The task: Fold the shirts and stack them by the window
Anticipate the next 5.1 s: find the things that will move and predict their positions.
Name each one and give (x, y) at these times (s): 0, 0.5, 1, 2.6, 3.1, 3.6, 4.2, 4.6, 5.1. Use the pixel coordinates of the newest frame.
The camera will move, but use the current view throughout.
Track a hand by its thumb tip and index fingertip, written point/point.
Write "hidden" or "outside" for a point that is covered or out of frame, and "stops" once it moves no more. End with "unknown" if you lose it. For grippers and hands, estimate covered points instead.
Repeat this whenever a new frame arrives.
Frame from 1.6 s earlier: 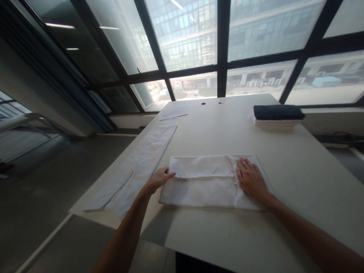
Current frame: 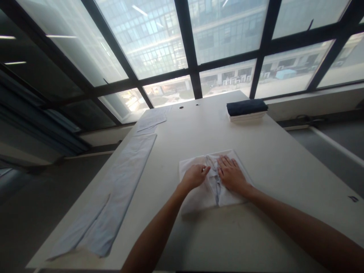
white shirt: (214, 181) (215, 179) (215, 179) (199, 186) (194, 182) (195, 183) (197, 184) (200, 185) (202, 183)
left hand: (209, 167)/(207, 171) (206, 169)/(204, 158) (210, 173)/(207, 162) (197, 166)/(205, 163) (185, 168)/(193, 169) (185, 168)/(192, 169) (183, 168)/(181, 158) (207, 174)/(210, 164) (195, 161)/(196, 153)
right hand: (220, 168)/(218, 159) (209, 188)/(202, 185) (208, 204)/(209, 207) (195, 173)/(192, 160) (199, 209)/(191, 187) (211, 204)/(198, 187) (228, 203)/(204, 187) (199, 210)/(189, 197) (198, 235)/(194, 210)

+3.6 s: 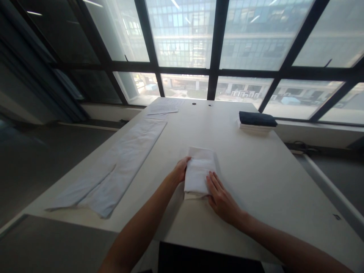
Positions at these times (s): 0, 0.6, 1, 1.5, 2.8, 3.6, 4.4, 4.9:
white shirt: (200, 173) (202, 174) (205, 175) (206, 175) (220, 165) (216, 160) (264, 111) (259, 110)
left hand: (192, 158)/(199, 160) (191, 157)/(191, 148) (211, 168)/(216, 160) (202, 154)/(202, 148) (222, 182)/(233, 173) (222, 177)/(230, 165) (219, 172)/(223, 163) (215, 172)/(220, 163)
right hand: (213, 194)/(206, 175) (227, 197)/(208, 178) (203, 196)/(196, 183) (195, 219)/(196, 196) (239, 170)/(237, 173) (228, 164)/(223, 161) (268, 118)/(272, 115) (264, 115)/(266, 113)

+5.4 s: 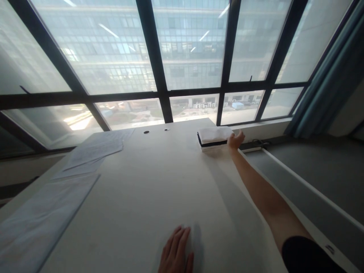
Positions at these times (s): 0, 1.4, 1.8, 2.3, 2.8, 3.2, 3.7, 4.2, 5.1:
white long-sleeved shirt: (43, 220) (43, 220) (43, 220) (43, 220) outside outside (148, 229) (154, 216) (153, 225)
left hand: (186, 250)/(189, 231) (194, 259)/(198, 236) outside/(193, 256) outside outside outside (164, 251)/(159, 227) (169, 234)/(167, 216) (158, 247)/(165, 224)
right hand: (231, 132)/(235, 129) (181, 200)/(181, 187) (184, 209)/(183, 195) (186, 209)/(185, 195) (186, 208)/(185, 196) (185, 208)/(184, 196) (183, 209)/(181, 196) (183, 207)/(181, 196) (158, 228)/(154, 216)

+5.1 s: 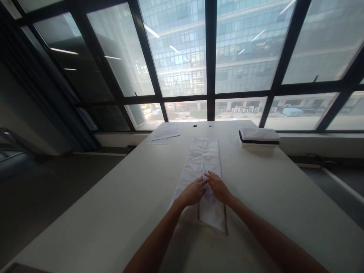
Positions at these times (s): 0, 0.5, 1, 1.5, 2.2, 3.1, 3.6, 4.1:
white long-sleeved shirt: (201, 180) (200, 181) (213, 181) (212, 181) (212, 181) (205, 182) stops
left hand: (206, 189)/(211, 180) (193, 183)/(197, 177) (193, 183)/(197, 178) (196, 188)/(197, 177) (196, 173)/(198, 166) (183, 179)/(183, 171) (178, 179)/(178, 172) (179, 180)/(180, 173)
right hand: (208, 179)/(204, 174) (200, 171)/(204, 166) (241, 180)/(240, 176) (219, 180)/(222, 170) (225, 178)/(228, 169) (226, 178)/(228, 170) (227, 178)/(228, 169) (218, 166)/(216, 165)

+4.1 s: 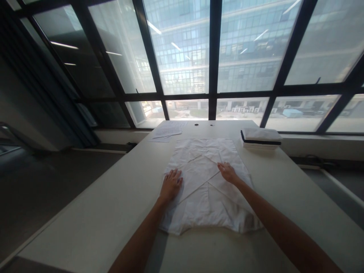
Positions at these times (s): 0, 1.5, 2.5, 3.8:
left hand: (181, 179)/(181, 172) (171, 174)/(173, 167) (183, 181)/(185, 174) (183, 180)/(184, 174)
right hand: (219, 165)/(218, 164) (214, 185)/(210, 182) (267, 178)/(267, 177) (272, 173)/(271, 172)

